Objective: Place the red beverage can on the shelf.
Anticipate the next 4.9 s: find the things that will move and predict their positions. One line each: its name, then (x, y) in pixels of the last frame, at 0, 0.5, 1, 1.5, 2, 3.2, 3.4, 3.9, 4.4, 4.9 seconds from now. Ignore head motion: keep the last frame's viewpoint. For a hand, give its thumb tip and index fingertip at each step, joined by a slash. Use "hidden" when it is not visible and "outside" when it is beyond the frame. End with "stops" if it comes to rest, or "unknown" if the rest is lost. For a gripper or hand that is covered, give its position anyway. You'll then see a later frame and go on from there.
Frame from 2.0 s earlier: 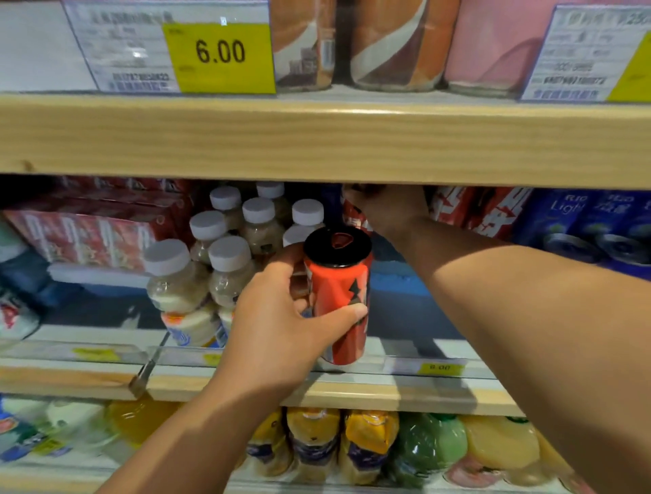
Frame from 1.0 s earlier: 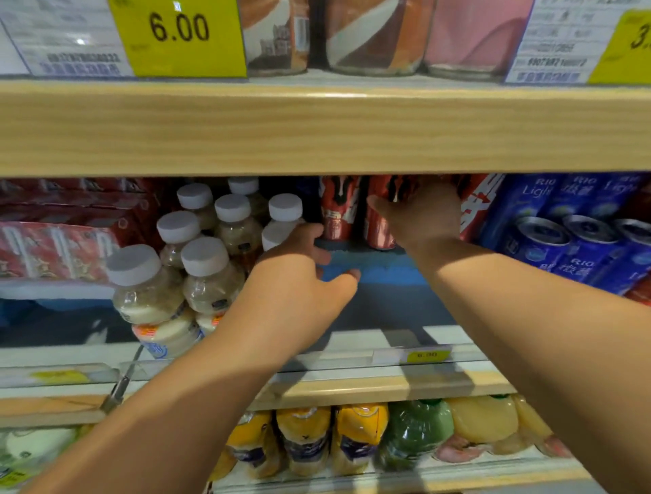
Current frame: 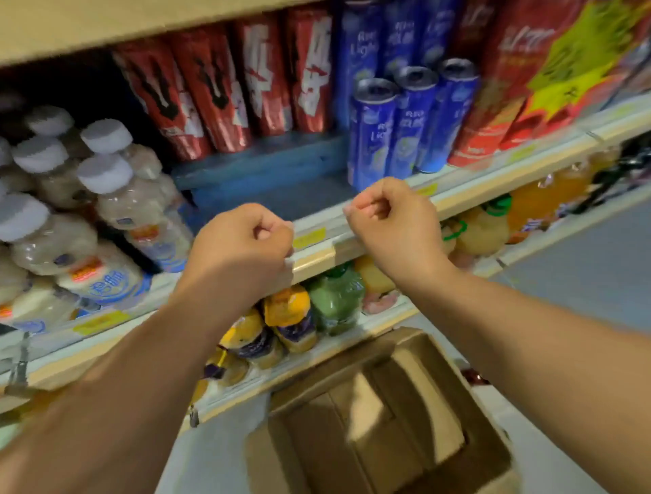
red beverage can with black lid: (474, 377) (474, 377) (474, 377) (482, 373) (510, 378) (239, 299) (198, 310) (193, 301) (179, 286) (209, 242)
red beverage can with black lid: hidden outside outside outside outside (343, 173) (235, 164) (193, 176) (194, 182) (194, 182)
left hand: (293, 222)/(290, 242) (563, 359)/(563, 379) outside/(625, 383) (501, 394)/(502, 360) (532, 390)/(522, 357) (277, 311)/(254, 248) (236, 314)/(202, 275) (213, 293)/(188, 264) (207, 282)/(174, 239) (233, 230)/(166, 167)
right hand: (345, 203)/(354, 208) outside outside outside outside (328, 192)/(337, 111) (220, 171)/(250, 163) (156, 166)/(180, 133) (214, 206)/(197, 151) (193, 281)/(191, 240)

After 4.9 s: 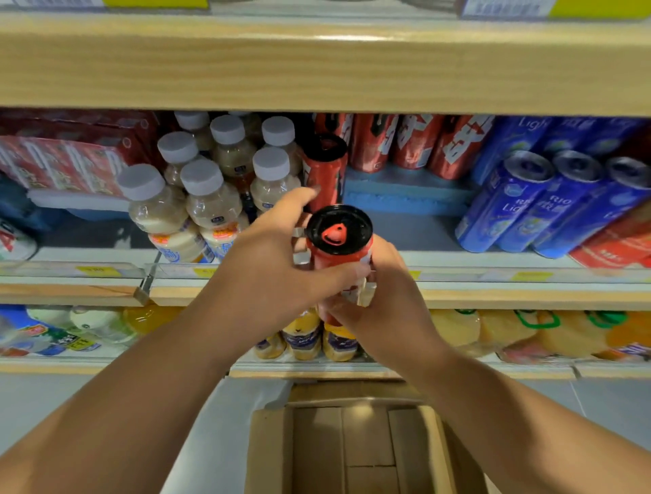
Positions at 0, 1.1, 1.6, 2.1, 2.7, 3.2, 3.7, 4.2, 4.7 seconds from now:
red beverage can with black lid: (340, 260) (370, 187) (367, 194) (367, 194) hidden hidden hidden hidden hidden
left hand: (380, 270)/(336, 189) (300, 278)/(292, 230) (362, 294)/(362, 268) (602, 339)/(594, 348) outside unknown
right hand: (317, 287)/(323, 249) (347, 198)/(384, 177) (400, 254)/(411, 237) outside outside unknown

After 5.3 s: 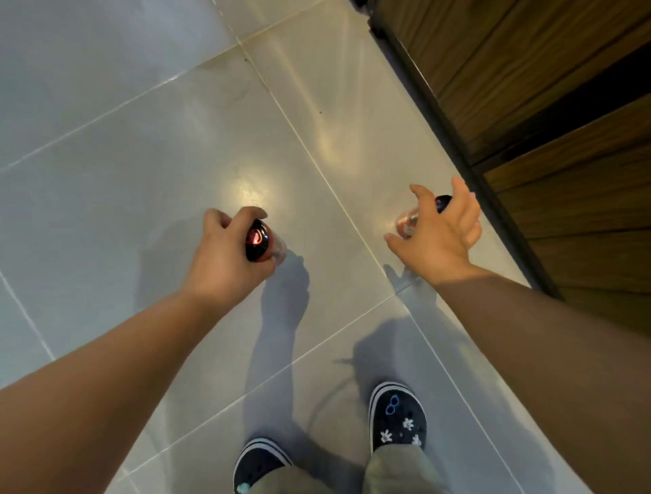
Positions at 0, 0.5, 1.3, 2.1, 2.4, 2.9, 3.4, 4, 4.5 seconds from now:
red beverage can with black lid: (264, 242) (339, 216) hidden hidden hidden hidden hidden hidden hidden
left hand: (272, 258)/(264, 212) (355, 236)/(342, 196) unknown
right hand: (387, 231)/(412, 184) (421, 219)/(433, 186) unknown

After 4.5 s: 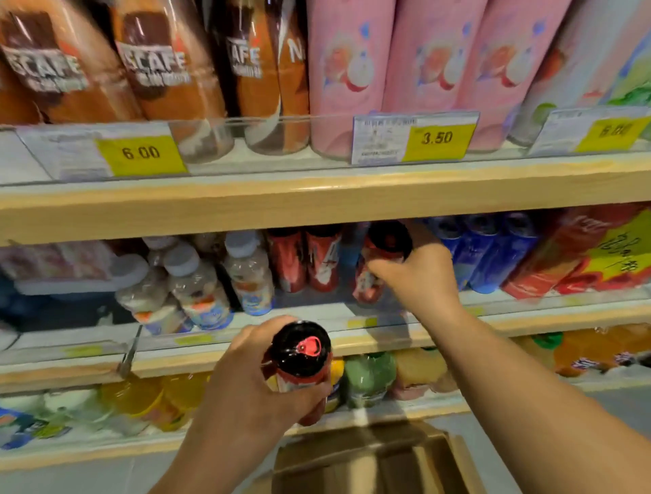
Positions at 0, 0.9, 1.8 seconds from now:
red beverage can with black lid: (302, 369) (356, 305) (392, 250)
red beverage can with black lid: (379, 261) (364, 251) (364, 251)
left hand: (342, 399)/(322, 322) (387, 327)/(366, 267) (344, 306)/(336, 274)
right hand: (367, 253)/(378, 237) (333, 340)/(341, 281) (379, 255)/(409, 233)

